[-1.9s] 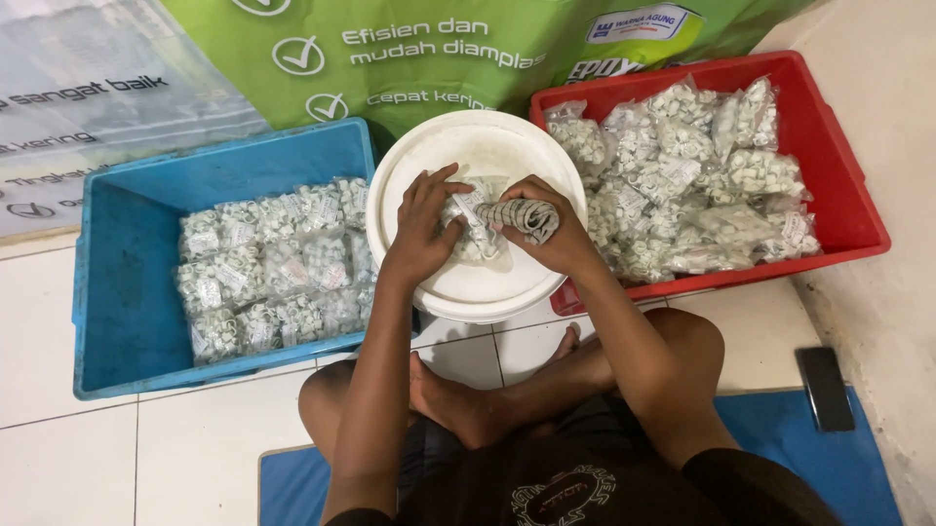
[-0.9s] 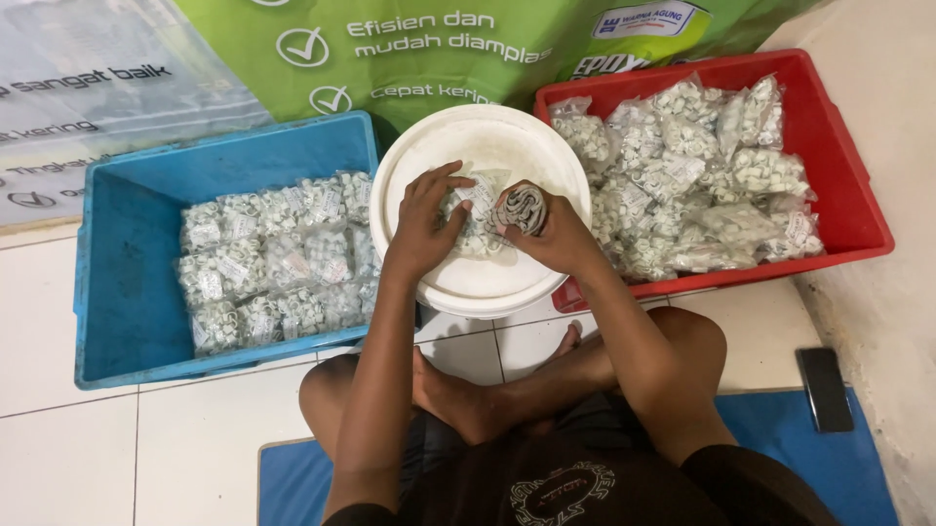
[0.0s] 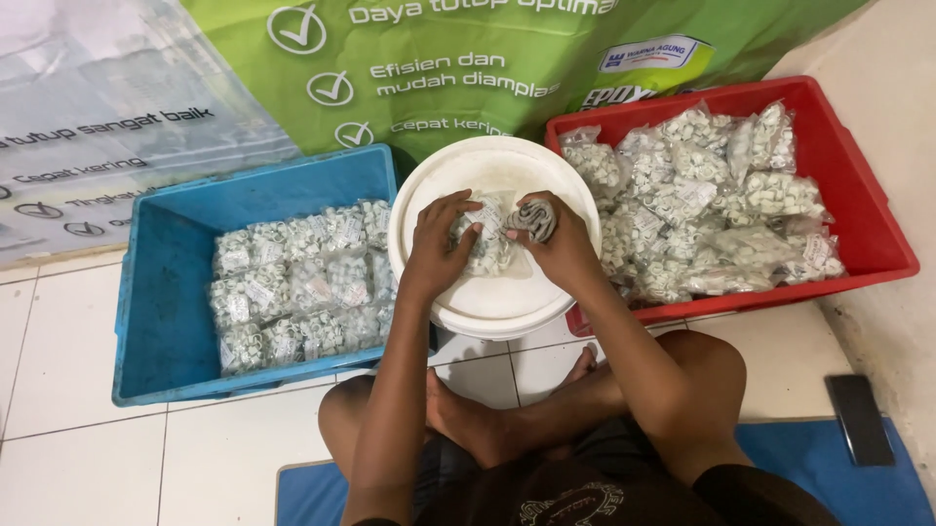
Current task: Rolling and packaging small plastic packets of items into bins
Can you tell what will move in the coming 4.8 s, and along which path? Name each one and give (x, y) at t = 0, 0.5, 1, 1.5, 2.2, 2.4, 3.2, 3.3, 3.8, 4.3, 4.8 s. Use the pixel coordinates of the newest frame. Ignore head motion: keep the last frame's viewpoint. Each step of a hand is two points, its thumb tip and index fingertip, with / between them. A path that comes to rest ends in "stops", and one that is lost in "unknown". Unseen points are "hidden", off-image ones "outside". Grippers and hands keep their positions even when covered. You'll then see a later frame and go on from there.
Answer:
rolled grey checked cloth: (532, 221) (533, 221) (542, 214) (553, 202) (553, 222) (541, 229) (552, 212) (552, 212) (544, 194) (531, 236) (541, 210)
left hand: (480, 224)/(484, 208) (472, 224)/(481, 208) (472, 221)/(471, 203) (439, 210)/(448, 193) (452, 215)/(457, 205) (452, 216)/(457, 205) (455, 217)/(457, 205) (454, 217)/(457, 205) (470, 226)/(463, 206) stops
right hand: (513, 235)/(520, 208) (510, 237)/(525, 216) (521, 226)/(542, 196) (552, 208)/(590, 163) (559, 219)/(556, 178) (550, 228)/(548, 188) (557, 217)/(590, 201) (555, 216)/(592, 200) (538, 211)/(559, 193) (535, 223)/(537, 214) (535, 218)/(562, 203)

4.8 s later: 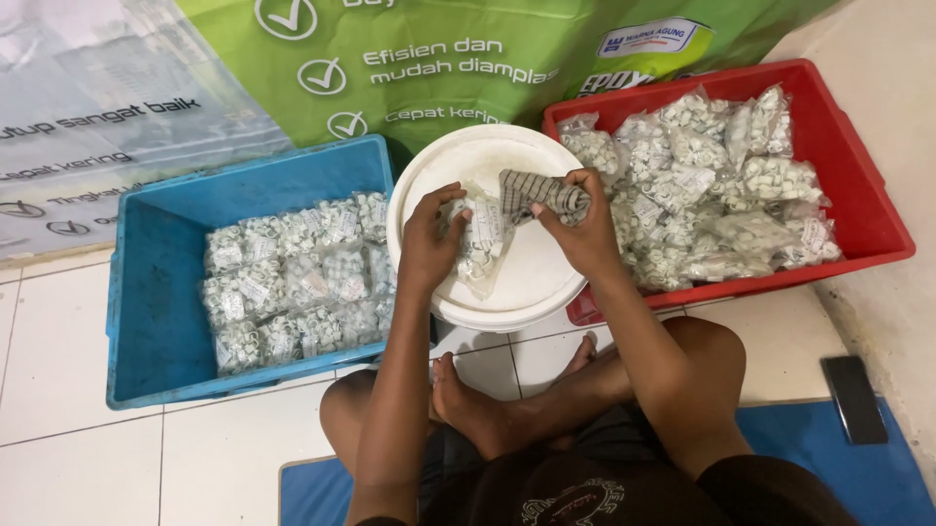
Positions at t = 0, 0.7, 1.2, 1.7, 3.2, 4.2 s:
rolled grey checked cloth: (544, 197) (516, 249) (530, 220) (553, 201) (528, 232) (542, 207)
left hand: (469, 210)/(465, 193) (452, 225)/(478, 202) (478, 229)/(485, 204) (484, 238)/(484, 201) (473, 217)/(483, 208) (472, 214)/(478, 209)
right hand: (538, 206)/(565, 190) (509, 261)/(512, 230) (526, 231)/(534, 201) (547, 212)/(546, 178) (518, 250)/(515, 211) (527, 215)/(536, 185)

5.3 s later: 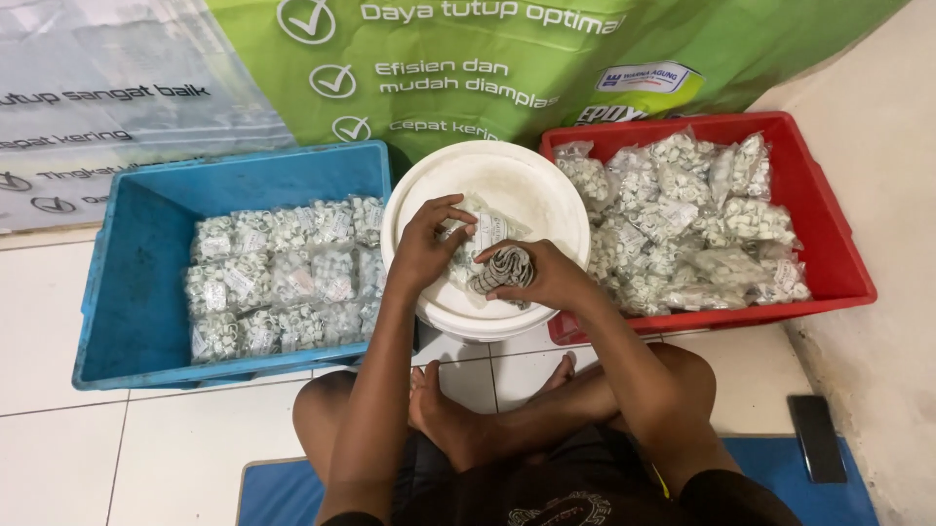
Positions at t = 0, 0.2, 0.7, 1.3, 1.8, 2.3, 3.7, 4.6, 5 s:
rolled grey checked cloth: (505, 270) (522, 240) (509, 260) (520, 222) (513, 240) (503, 269) (536, 223) (555, 218) (550, 220)
left hand: (473, 227)/(474, 220) (473, 226)/(474, 218) (471, 225)/(472, 218) (471, 224)/(461, 222) (472, 222)/(455, 210) (456, 220)/(464, 212) (472, 229)/(472, 203) stops
right hand: (491, 300)/(482, 263) (509, 260)/(506, 228) (495, 280)/(497, 240) (513, 248)/(523, 188) (517, 256)/(506, 220) (503, 281)/(493, 259) (526, 226)/(544, 199) (549, 226)/(569, 197) (545, 227)/(561, 200)

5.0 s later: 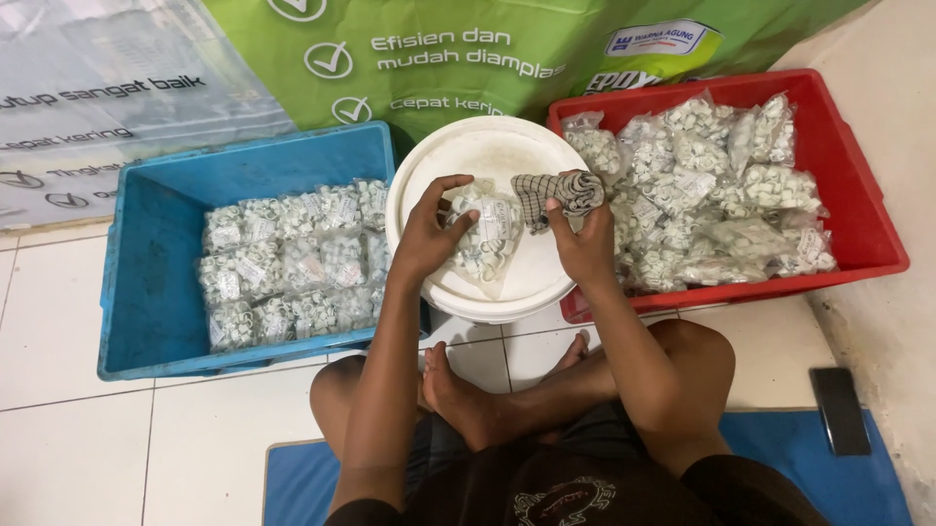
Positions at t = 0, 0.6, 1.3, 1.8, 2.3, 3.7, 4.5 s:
clear plastic packet of white clips: (487, 234) (477, 230) (471, 218) stops
rolled grey checked cloth: (557, 196) (551, 211) (533, 245) (535, 253) (528, 245) (537, 243) (559, 211)
left hand: (474, 215)/(470, 180) (462, 202)/(453, 176) (442, 194)/(453, 182) (443, 197)/(454, 182) (437, 194)/(447, 181) (439, 194)/(449, 182) (453, 180)/(434, 171)
right hand: (552, 203)/(568, 174) (532, 215)/(539, 202) (508, 247)/(508, 231) (505, 251)/(507, 245) (507, 251)/(512, 239) (510, 245)/(515, 236) (542, 209)/(545, 198)

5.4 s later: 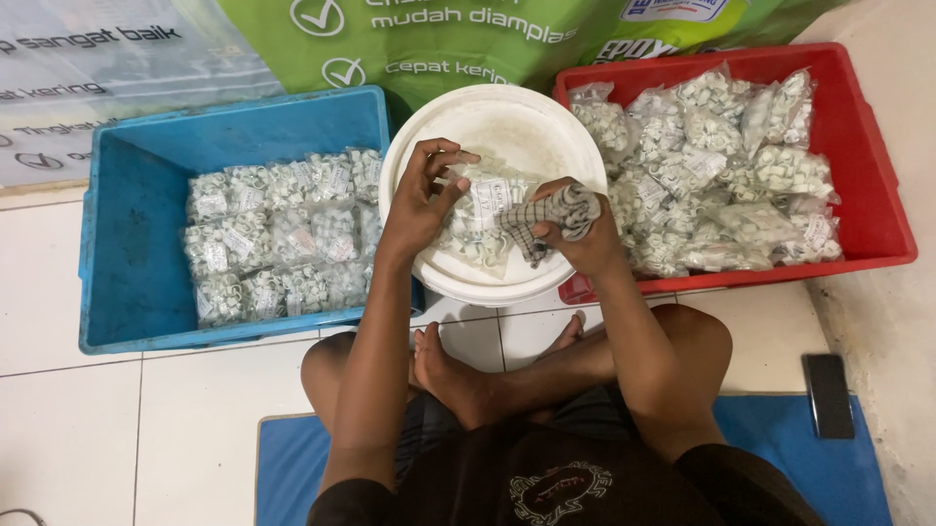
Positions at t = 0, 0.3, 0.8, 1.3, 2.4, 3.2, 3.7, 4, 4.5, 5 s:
clear plastic packet of white clips: (480, 216) (478, 213) (480, 204) (477, 196) (485, 194) (481, 192) (482, 201) stops
rolled grey checked cloth: (551, 216) (564, 196) (525, 231) (551, 191) (546, 203) (524, 233) (540, 198) (539, 240) (541, 215) (532, 223)
left hand: (468, 179)/(459, 146) (466, 174)/(457, 145) (463, 172)/(455, 149) (438, 161)/(438, 156) (446, 167)/(439, 167) (471, 170)/(460, 156) (470, 172)/(448, 165) (466, 175)/(447, 157) (444, 181)/(463, 168) (455, 184)/(474, 164)
right hand: (531, 223)/(534, 197) (539, 200)/(569, 165) (508, 247)/(504, 216) (539, 191)/(551, 160) (541, 212)/(537, 177) (507, 250)/(507, 203) (529, 218)/(547, 186) (521, 257)/(526, 226) (527, 226)/(531, 197) (523, 238)/(519, 209)

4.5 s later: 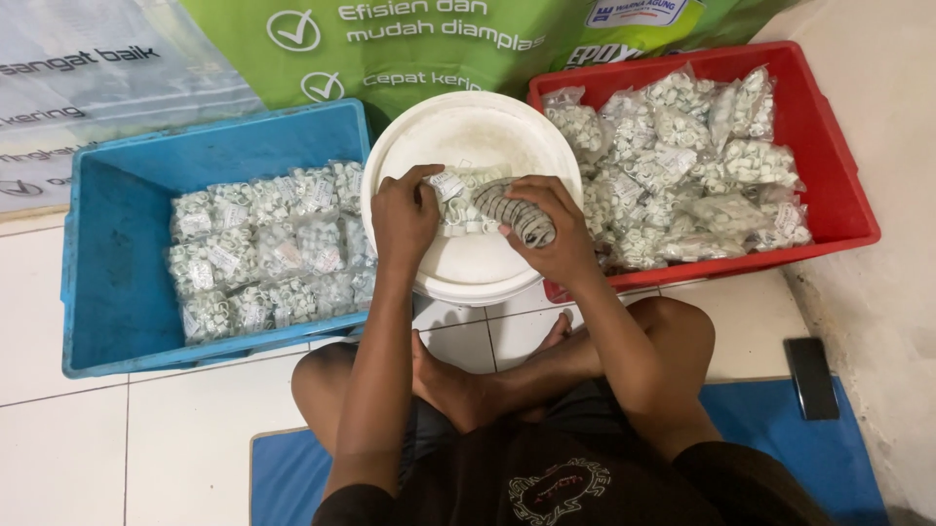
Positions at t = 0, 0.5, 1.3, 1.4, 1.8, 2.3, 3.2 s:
rolled grey checked cloth: (516, 213) (509, 222) (501, 208) (499, 214) (464, 246) (491, 205) (515, 190)
left hand: (423, 186)/(441, 174) (433, 188)/(450, 168) (460, 183)/(429, 187) (462, 183)/(427, 188) (458, 177)/(427, 185) (452, 176)/(434, 176) (449, 174)/(429, 170)
right hand: (503, 225)/(505, 196) (501, 237)/(495, 209) (489, 233)/(487, 199) (487, 242)/(480, 210) (475, 279)/(453, 255) (496, 245)/(476, 227) (508, 209)/(495, 190)

